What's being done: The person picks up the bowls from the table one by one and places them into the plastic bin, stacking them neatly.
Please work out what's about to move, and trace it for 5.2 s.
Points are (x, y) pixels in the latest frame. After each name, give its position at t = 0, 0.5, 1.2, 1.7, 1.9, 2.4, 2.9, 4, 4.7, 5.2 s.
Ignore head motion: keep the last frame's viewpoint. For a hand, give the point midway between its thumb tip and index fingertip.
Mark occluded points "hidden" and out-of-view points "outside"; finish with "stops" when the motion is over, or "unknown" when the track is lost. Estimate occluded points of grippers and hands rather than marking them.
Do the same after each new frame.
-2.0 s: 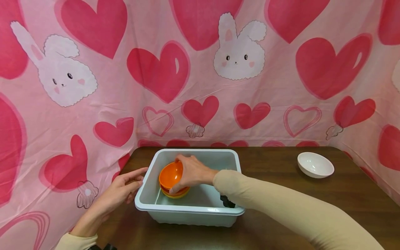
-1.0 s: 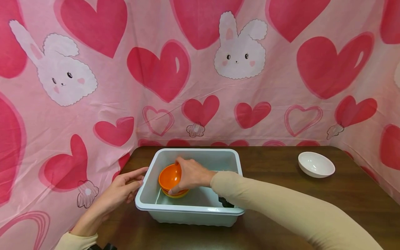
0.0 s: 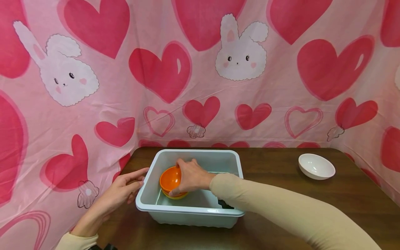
right hand: (171, 182) (172, 182) (166, 171) (171, 170) (171, 174) (180, 180) (199, 191) (239, 206) (268, 210) (283, 205)

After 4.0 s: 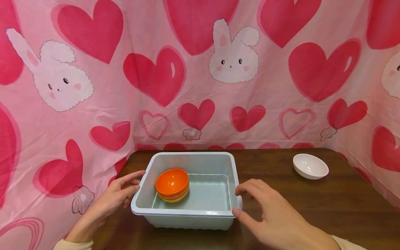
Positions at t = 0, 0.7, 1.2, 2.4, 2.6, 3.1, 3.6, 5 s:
right hand: (233, 207) (262, 210) (277, 205) (310, 172) (313, 170) (315, 167) stops

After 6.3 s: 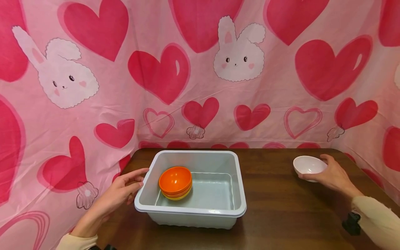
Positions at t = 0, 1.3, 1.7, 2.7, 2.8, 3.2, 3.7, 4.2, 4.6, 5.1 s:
white bowl: (310, 167) (310, 169) (308, 167) (300, 164) (299, 163) (293, 161) (281, 159) (263, 157) (251, 156) (232, 157)
right hand: (317, 167) (316, 168) (313, 166) (303, 162) (301, 162) (296, 159) (283, 156) (263, 154) (249, 154) (231, 155)

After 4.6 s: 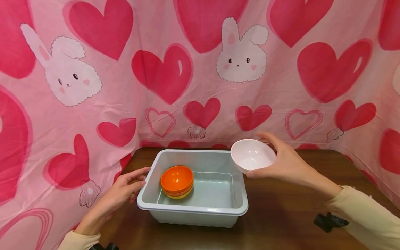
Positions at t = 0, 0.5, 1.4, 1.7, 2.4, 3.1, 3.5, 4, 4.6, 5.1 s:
white bowl: (253, 156) (235, 157) (207, 155) (201, 156) (182, 156) (177, 162) (174, 167) (173, 170) (173, 173) (173, 175)
right hand: (252, 154) (234, 155) (207, 154) (199, 154) (182, 153) (177, 161) (174, 166) (174, 170) (172, 173) (172, 177)

